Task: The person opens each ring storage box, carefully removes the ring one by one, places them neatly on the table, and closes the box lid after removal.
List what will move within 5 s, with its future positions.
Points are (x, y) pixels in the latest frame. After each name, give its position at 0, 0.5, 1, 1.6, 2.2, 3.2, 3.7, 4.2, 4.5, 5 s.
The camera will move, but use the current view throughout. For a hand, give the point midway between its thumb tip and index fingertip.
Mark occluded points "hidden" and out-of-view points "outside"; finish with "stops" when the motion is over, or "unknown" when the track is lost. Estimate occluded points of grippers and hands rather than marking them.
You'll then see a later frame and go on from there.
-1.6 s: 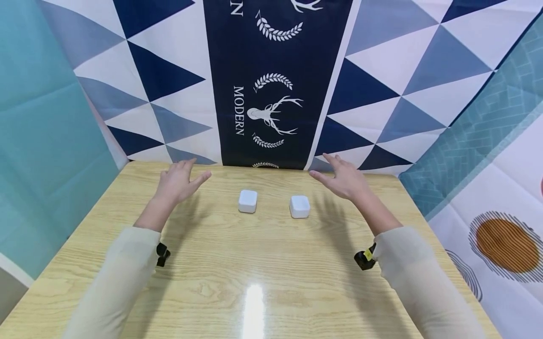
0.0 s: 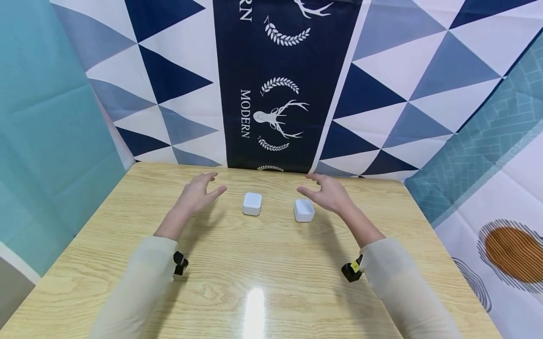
left hand: (230, 179) (233, 182) (237, 186) (242, 191) (248, 195) (254, 199) stops
right hand: (311, 182) (306, 185) (298, 189) (292, 192) (285, 196) (278, 200) (275, 202) (273, 203) stops

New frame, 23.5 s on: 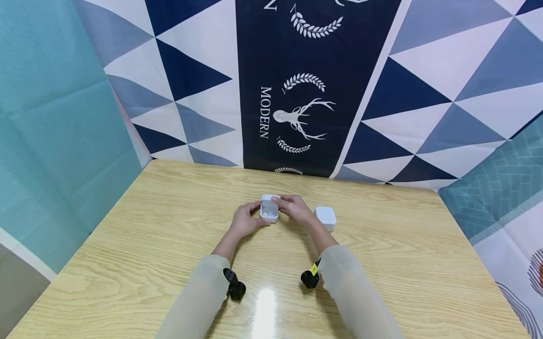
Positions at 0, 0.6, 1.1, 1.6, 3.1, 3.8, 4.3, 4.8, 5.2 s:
right hand: (283, 197) (283, 196) (282, 196) (282, 195) (283, 206) (278, 209) stops

